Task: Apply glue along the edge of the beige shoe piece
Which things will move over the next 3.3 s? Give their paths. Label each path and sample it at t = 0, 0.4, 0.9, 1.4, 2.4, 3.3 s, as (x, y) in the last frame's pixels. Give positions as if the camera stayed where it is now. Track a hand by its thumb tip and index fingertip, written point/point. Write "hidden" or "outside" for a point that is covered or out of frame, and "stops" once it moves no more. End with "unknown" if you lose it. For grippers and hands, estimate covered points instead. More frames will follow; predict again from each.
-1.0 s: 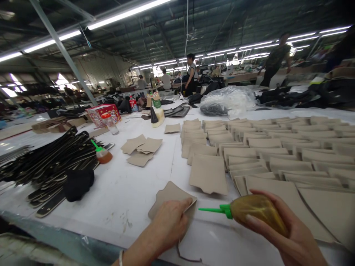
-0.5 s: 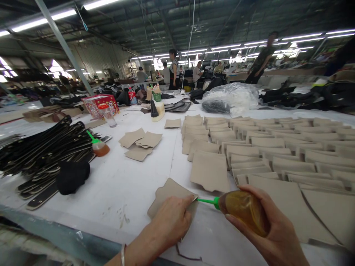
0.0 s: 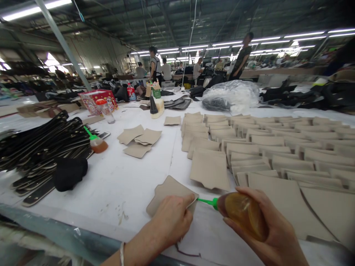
amber glue bottle with green nozzle: (240, 211) (242, 211) (241, 218) (241, 221) (238, 227) (239, 224)
right hand: (230, 211)/(237, 192) (233, 210)/(240, 192) (234, 215)/(239, 195) (235, 223)/(240, 203) (232, 230)/(236, 207) (234, 223)/(238, 202)

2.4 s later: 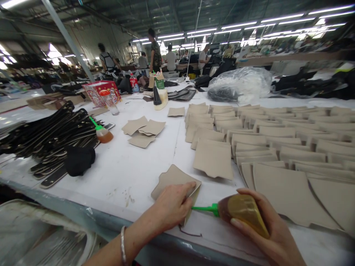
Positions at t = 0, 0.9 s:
right hand: (233, 215)/(239, 194) (237, 208)/(242, 190)

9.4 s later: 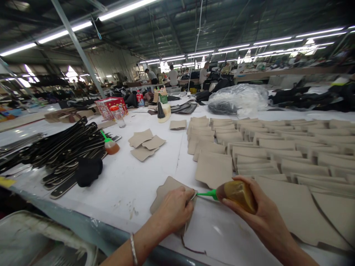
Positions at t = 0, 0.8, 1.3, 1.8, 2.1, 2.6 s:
amber glue bottle with green nozzle: (235, 195) (238, 200) (234, 218) (235, 220) (233, 224) (235, 220)
left hand: (189, 202)/(194, 204) (189, 200)/(197, 197) (189, 201)/(196, 194) (190, 202)/(195, 194) stops
right hand: (228, 198)/(234, 182) (229, 203)/(235, 187) (228, 217)/(232, 198) (228, 223)/(233, 203) (230, 224)/(231, 202) (229, 221)/(232, 202)

